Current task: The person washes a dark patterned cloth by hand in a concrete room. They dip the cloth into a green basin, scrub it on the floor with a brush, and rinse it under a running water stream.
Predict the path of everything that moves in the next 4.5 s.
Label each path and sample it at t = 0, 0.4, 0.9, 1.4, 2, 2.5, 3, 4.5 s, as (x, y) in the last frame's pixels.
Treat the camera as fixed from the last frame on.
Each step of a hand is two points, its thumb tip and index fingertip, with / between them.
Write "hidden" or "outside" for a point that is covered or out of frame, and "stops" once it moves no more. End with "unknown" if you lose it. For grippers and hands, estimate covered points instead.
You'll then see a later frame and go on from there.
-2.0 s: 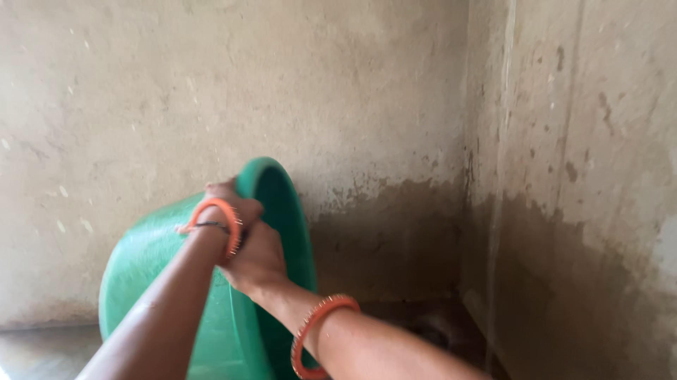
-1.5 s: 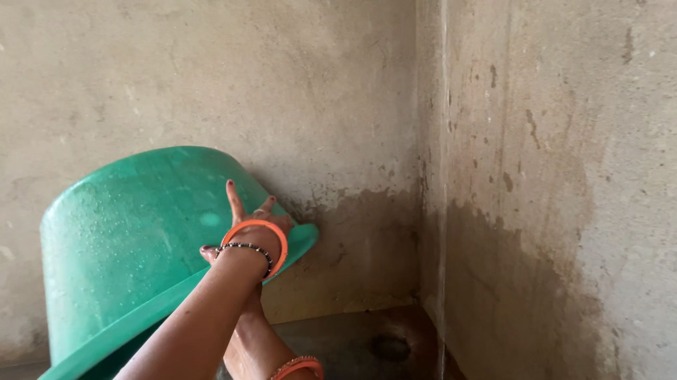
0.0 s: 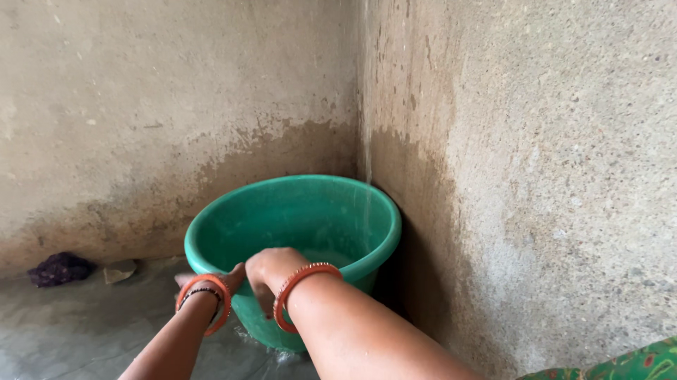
green plastic basin: (294, 253) (298, 263) (311, 226) stops
left hand: (247, 290)/(214, 272) (226, 271)/(228, 241) (144, 289)/(142, 264) (34, 311)/(21, 291) outside outside outside outside
right hand: (272, 317)/(272, 292) (229, 271)/(229, 249) (156, 279)/(165, 260) (57, 280)/(46, 274) outside outside outside outside

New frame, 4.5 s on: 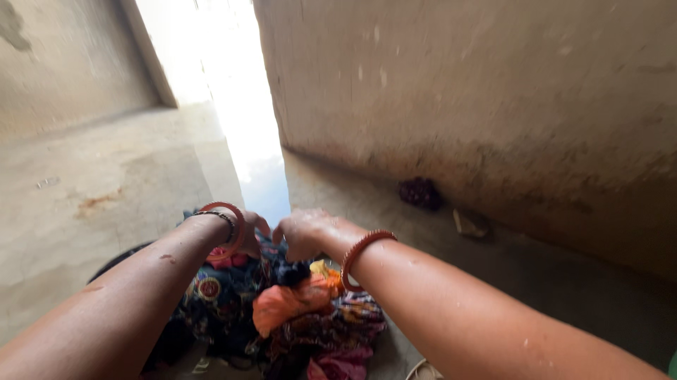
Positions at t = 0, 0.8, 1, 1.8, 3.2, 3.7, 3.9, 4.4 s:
dark teal embroidered cloth: (222, 301) (228, 272) (230, 267) (252, 260) (324, 216) (375, 204) (411, 198) (570, 186)
pink-red crumpled cloth: (223, 256) (275, 205) (321, 208) stops
left hand: (256, 263)/(265, 238) (264, 227)/(263, 194) (257, 253)/(244, 217) (271, 213)/(269, 215) (327, 201)/(308, 138) (383, 180)/(384, 117) (419, 175)/(417, 107) (554, 159)/(558, 71)
right hand: (295, 257)/(272, 243) (274, 269)/(273, 246) (275, 268)/(272, 245) (261, 259)/(289, 188) (336, 135)/(353, 140) (413, 130)/(424, 131) (450, 123)/(460, 128) (611, 94)/(630, 82)

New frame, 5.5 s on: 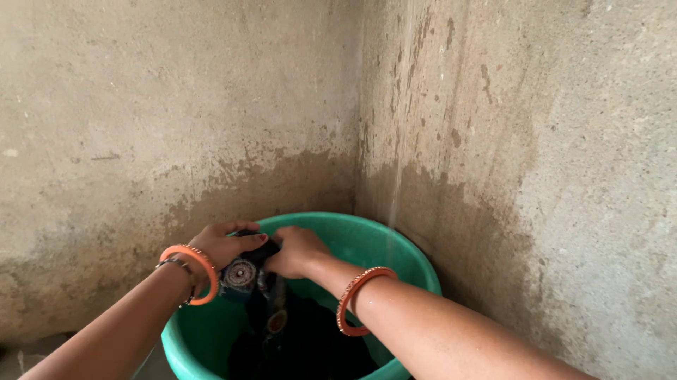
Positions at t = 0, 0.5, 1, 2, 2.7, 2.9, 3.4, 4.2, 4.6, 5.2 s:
dark teal embroidered cloth: (277, 317) (278, 314) (282, 310) (299, 312) stops
left hand: (262, 240)/(258, 232) (231, 259)/(237, 249) (252, 236)/(246, 239) (191, 266)/(188, 257) outside outside outside outside/(28, 318) outside/(41, 332) outside/(29, 379)
right hand: (264, 268)/(274, 245) (262, 249)/(273, 244) (275, 212)/(277, 211) (226, 244)/(218, 239) (12, 369)/(14, 349) outside/(21, 366) outside outside/(3, 372) outside/(22, 359) outside

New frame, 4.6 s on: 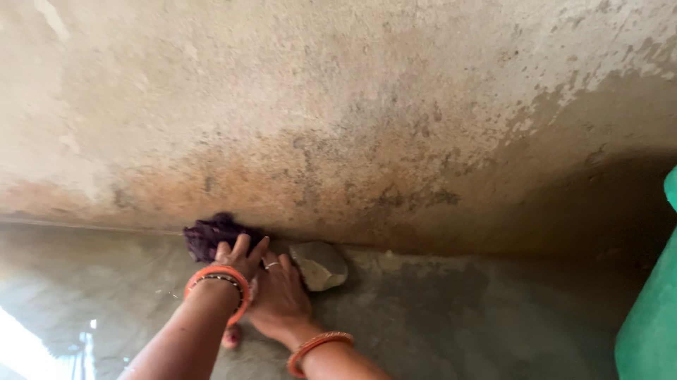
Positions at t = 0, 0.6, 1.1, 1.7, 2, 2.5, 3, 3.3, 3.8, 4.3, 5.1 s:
dark purple patterned cloth: (220, 239) (219, 288) outside hidden hidden outside hidden hidden hidden hidden hidden
left hand: (240, 321)/(263, 236) (237, 350)/(258, 290) outside outside/(563, 336) unknown
right hand: (235, 290)/(252, 265) (269, 337)/(256, 319) outside outside unknown

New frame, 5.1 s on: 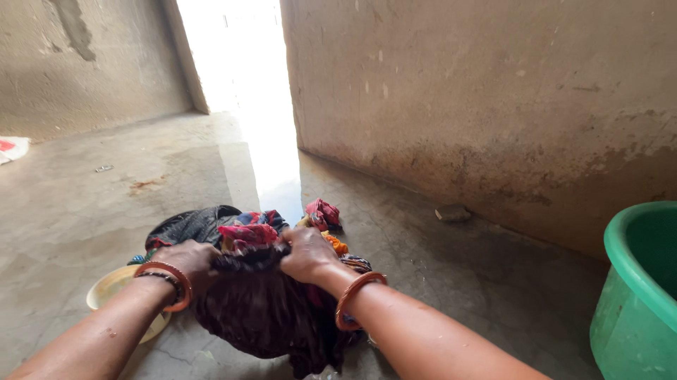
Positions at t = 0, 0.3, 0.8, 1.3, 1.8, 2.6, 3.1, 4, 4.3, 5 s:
dark purple patterned cloth: (264, 308) outside outside outside outside outside outside outside outside outside
tan soap bar: hidden hidden hidden outside outside outside outside (228, 354) (256, 365) outside
left hand: (220, 277)/(220, 269) (161, 322)/(159, 301) outside outside outside outside outside outside/(183, 355) outside outside
right hand: (282, 257)/(278, 244) (245, 367)/(243, 368) outside outside outside outside outside (231, 364)/(228, 341) outside outside

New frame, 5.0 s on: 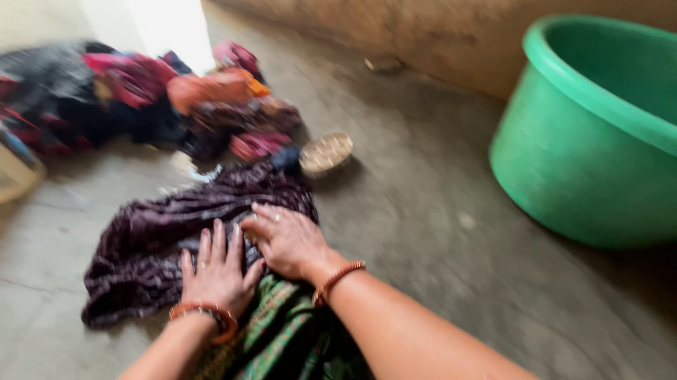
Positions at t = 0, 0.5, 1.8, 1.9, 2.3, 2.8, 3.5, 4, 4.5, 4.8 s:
dark purple patterned cloth: (196, 243) (364, 256) (392, 240) (392, 242) (400, 241) (404, 237) (410, 244) (390, 244) (396, 241) (391, 238)
tan soap bar: (252, 222) (381, 249) (379, 244) (398, 237) (371, 249) (359, 243) hidden hidden hidden (309, 237)
left hand: (262, 268)/(233, 228) (394, 335)/(356, 249) (346, 257)/(342, 215) (347, 260)/(343, 217) (346, 249)/(336, 230) (340, 254)/(332, 216) (303, 240)/(306, 216) (274, 235)/(287, 211) (267, 241)/(281, 215) (271, 239)/(279, 212)
right hand: (254, 240)/(243, 222) (381, 254)/(378, 231) (379, 247)/(377, 228) (380, 248)/(386, 227) (372, 255)/(369, 225) (369, 249)/(362, 223) (349, 263)/(337, 238) (317, 251)/(317, 220) (304, 247)/(306, 219) (304, 241)/(313, 211)

